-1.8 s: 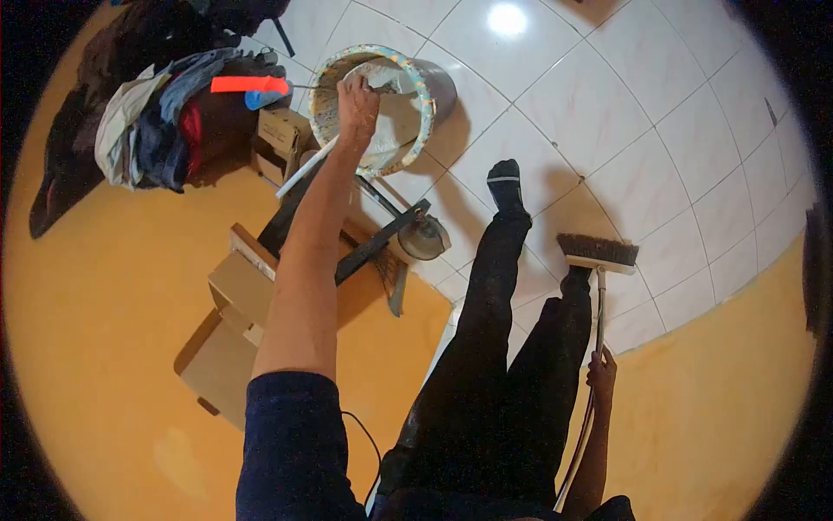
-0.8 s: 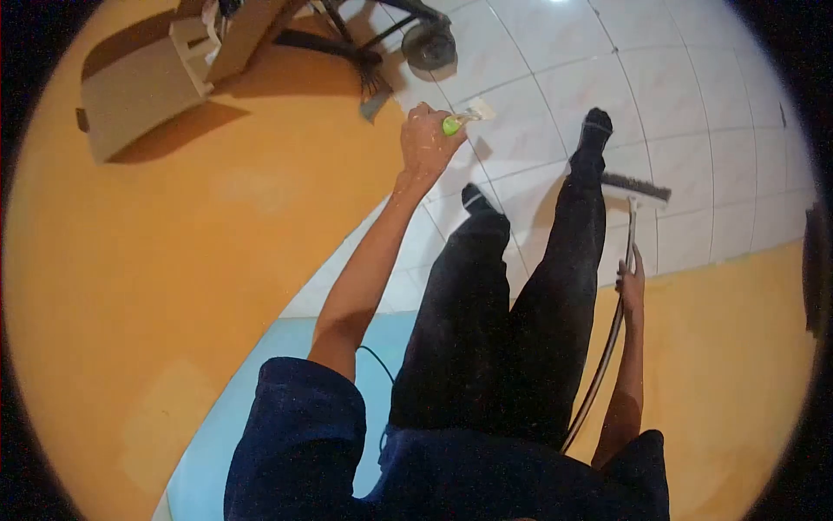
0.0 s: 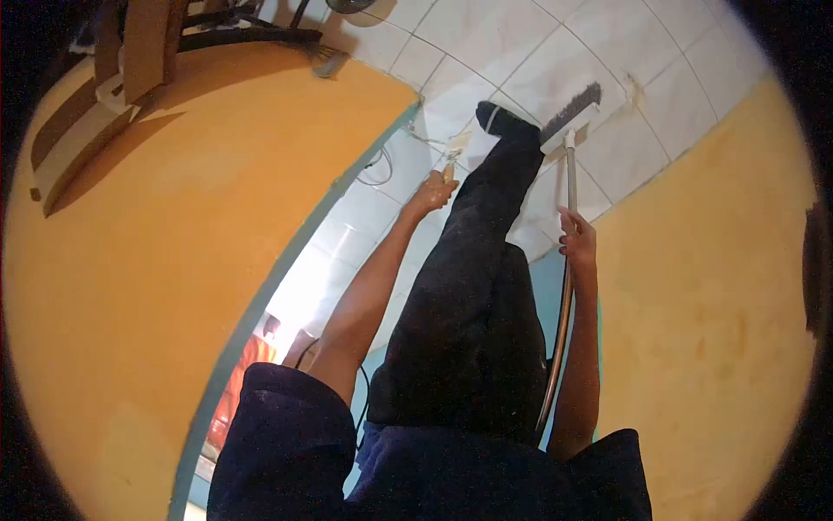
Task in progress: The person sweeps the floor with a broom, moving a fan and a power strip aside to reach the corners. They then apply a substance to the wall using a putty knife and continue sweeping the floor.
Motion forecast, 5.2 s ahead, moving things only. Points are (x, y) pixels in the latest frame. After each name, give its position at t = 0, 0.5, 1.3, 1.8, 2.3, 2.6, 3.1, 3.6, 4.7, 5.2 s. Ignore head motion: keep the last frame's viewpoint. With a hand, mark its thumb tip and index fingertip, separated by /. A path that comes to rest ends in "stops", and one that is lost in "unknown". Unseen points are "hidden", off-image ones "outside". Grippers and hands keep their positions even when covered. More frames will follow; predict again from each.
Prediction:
broom with metal handle: (573, 195) (493, 275) (431, 251) (409, 221) stops
putty knife with green handle: (452, 159) (480, 164) (443, 242) (425, 217) (405, 131) (406, 125) (395, 132) (375, 121) (357, 113) (356, 131)
white power strip with coiled cord: hidden (318, 145) (318, 145) (321, 144) (318, 165) (325, 170) (340, 174) (321, 180) (324, 183) (328, 184)
left hand: (460, 181)/(444, 181) (488, 204)/(476, 196) (394, 176)/(388, 171) (395, 150)/(391, 146) (360, 176)/(366, 178) (381, 193)/(379, 193) (372, 203)/(370, 203) (355, 214)/(359, 210) stops
right hand: (566, 211)/(561, 206) (495, 200)/(495, 200) (441, 254)/(441, 257) (428, 232)/(431, 230) (405, 149)/(407, 139) (406, 142)/(407, 134) (399, 146)/(400, 141) (380, 138)/(379, 130) (362, 130)/(361, 125) (360, 144)/(363, 144)

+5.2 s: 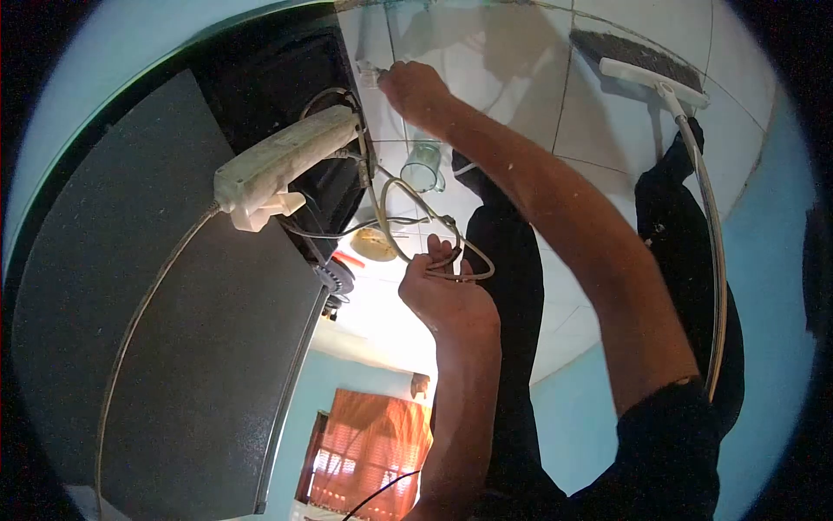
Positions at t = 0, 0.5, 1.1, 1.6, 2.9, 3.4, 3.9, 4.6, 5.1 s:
broom with metal handle: (715, 234) (715, 234) (715, 234) (718, 288) hidden hidden hidden hidden (669, 317)
putty knife with green handle: (375, 76) (423, 89) (733, 219) (733, 128) hidden hidden hidden hidden hidden
left hand: (425, 259)/(431, 242) (436, 258)/(434, 244) (680, 259)/(666, 252) (776, 157)/(762, 157) unknown
right hand: (391, 92)/(399, 93) (436, 121)/(436, 116) (748, 285)/(751, 245) (748, 362)/(777, 298) unknown

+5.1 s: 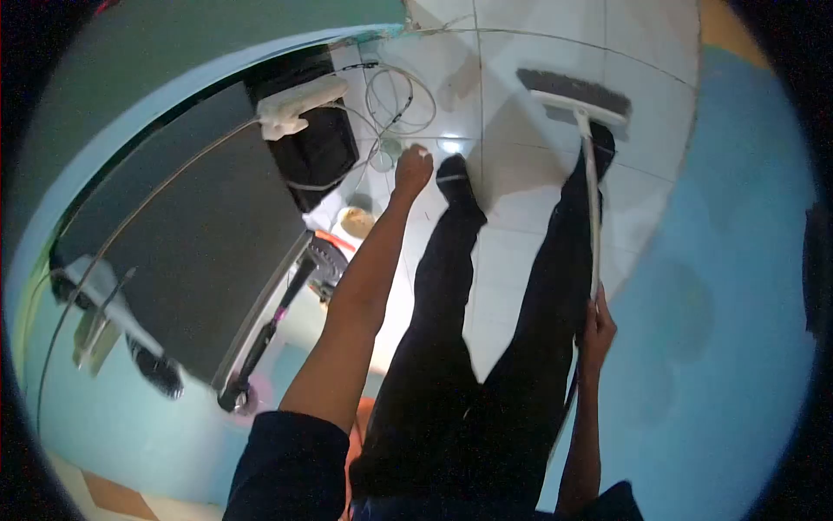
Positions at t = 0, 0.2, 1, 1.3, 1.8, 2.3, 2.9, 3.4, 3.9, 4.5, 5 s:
broom with metal handle: (595, 228) (585, 220) (561, 236) (569, 235) (526, 210) (476, 161) (501, 165) (529, 155) (484, 125) (475, 117) (596, 207)
white power strip with coiled cord: (299, 103) (299, 103) (299, 103) (297, 97) (295, 109) (304, 143) (317, 159) (309, 163) (314, 166) (323, 162) (316, 149)
clear glass mug: (385, 154) (385, 154) (385, 154) (395, 156) (378, 163) (355, 219) (349, 262) (358, 262) (362, 262) (376, 257) (393, 217)
left hand: (431, 158)/(420, 150) (419, 133)/(397, 106) (401, 165)/(396, 138) (398, 149)/(401, 141) (363, 169)/(365, 160) (332, 231)/(327, 226) (324, 274)/(321, 264) (332, 269)/(330, 267) (337, 269)/(337, 263) (355, 258)/(353, 260) (373, 219)/(371, 221)
right hand: (591, 299)/(602, 282) (550, 297)/(563, 288) (532, 311)/(545, 302) (553, 313)/(566, 301) (569, 280)/(567, 255) (502, 177)/(488, 158) (544, 194)/(530, 171) (570, 189)/(561, 163) (517, 145)/(505, 127) (506, 142)/(492, 123) (628, 276)/(631, 252)

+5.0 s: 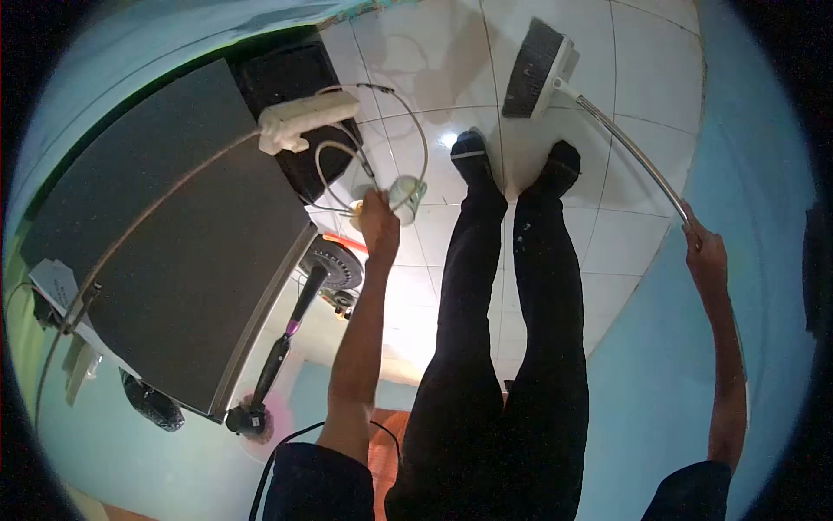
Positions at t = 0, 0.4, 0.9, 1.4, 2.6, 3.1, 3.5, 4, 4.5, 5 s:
broom with metal handle: (638, 154) (598, 139) (540, 135) (526, 129) (499, 118) (574, 168) (572, 184) (661, 178) (684, 180) (739, 304)
white power strip with coiled cord: (306, 116) (279, 78) (278, 75) (276, 75) (284, 95) (275, 83) (266, 90) (277, 83) (283, 79) (283, 79)
clear glass mug: (406, 199) (387, 125) (370, 112) (373, 109) (367, 136) (366, 105) (370, 92) (374, 97) (367, 83) (367, 83)
left hand: (384, 199)/(381, 201) (371, 124)/(372, 120) (361, 121)/(351, 115) (365, 113)/(353, 107) (353, 150)/(344, 149) (359, 114)/(349, 107) (360, 107)/(354, 102) (379, 117)/(360, 95) (383, 151)/(367, 127) (445, 229)/(446, 214)
right hand: (686, 227)/(684, 199) (644, 202)/(642, 171) (591, 176)/(581, 149) (586, 171)/(571, 143) (557, 150)/(534, 121) (631, 254)/(624, 217) (618, 262)/(617, 227) (693, 264)/(697, 232) (705, 240)/(705, 206) (717, 410)/(741, 376)

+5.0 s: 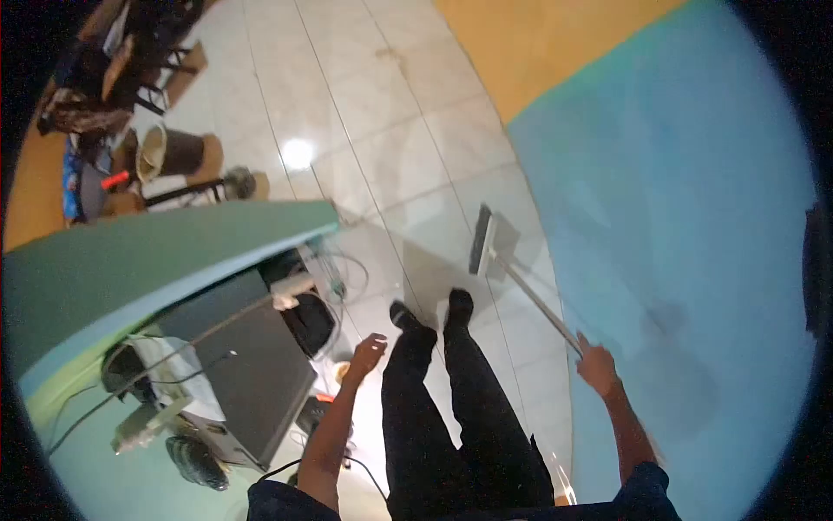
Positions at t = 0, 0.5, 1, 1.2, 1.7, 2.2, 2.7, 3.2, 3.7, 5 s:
broom with metal handle: (540, 306) (512, 185) (417, 40) (465, 100) (477, 132) (478, 97) (502, 191) (430, 63) (532, 244) (497, 202)
left hand: (385, 345)/(385, 340) (427, 267)/(406, 260) (412, 217)/(403, 201) (412, 216)/(406, 202) (419, 214)/(418, 202) (417, 211)/(418, 201) (415, 218)/(416, 207) (415, 217)/(415, 206) (423, 213)/(423, 205) (409, 217)/(407, 210)
right hand: (579, 360)/(581, 334) (572, 272)/(577, 269) (443, 75)/(448, 78) (501, 178)/(505, 171) (517, 245)/(523, 230) (493, 165)/(499, 148) (551, 322)/(551, 298) (468, 107)/(460, 90) (594, 346)/(596, 327) (585, 264)/(584, 251)

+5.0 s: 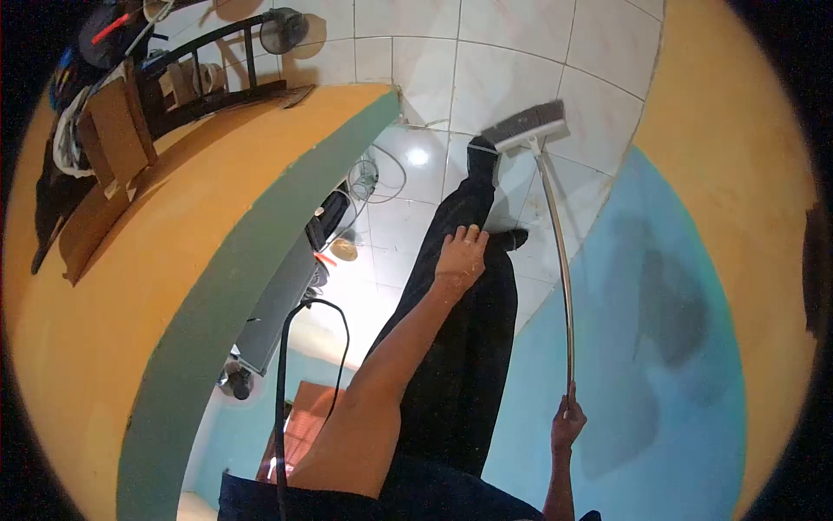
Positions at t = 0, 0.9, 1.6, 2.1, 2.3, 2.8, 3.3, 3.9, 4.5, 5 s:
broom with metal handle: (564, 267) (507, 157) (555, 252) (552, 309) (540, 330) (564, 282) (500, 341) (512, 326) (474, 352) (502, 333)
left hand: (479, 251)/(483, 238) (480, 260)/(484, 249) (476, 294)/(481, 286) (453, 311)/(458, 305) (445, 314)/(452, 306) (443, 316)/(449, 309) (447, 330)/(453, 328) (445, 337)/(450, 336) (435, 337)/(439, 336) (436, 337)/(439, 335)
right hand: (565, 395)/(574, 382) (570, 237)/(574, 230) (582, 337)/(583, 335) (548, 398)/(557, 387) (526, 418)/(534, 409) (534, 336)/(548, 327) (452, 394)/(463, 388) (476, 365)/(485, 360) (445, 414)/(444, 415) (467, 371)/(475, 367)

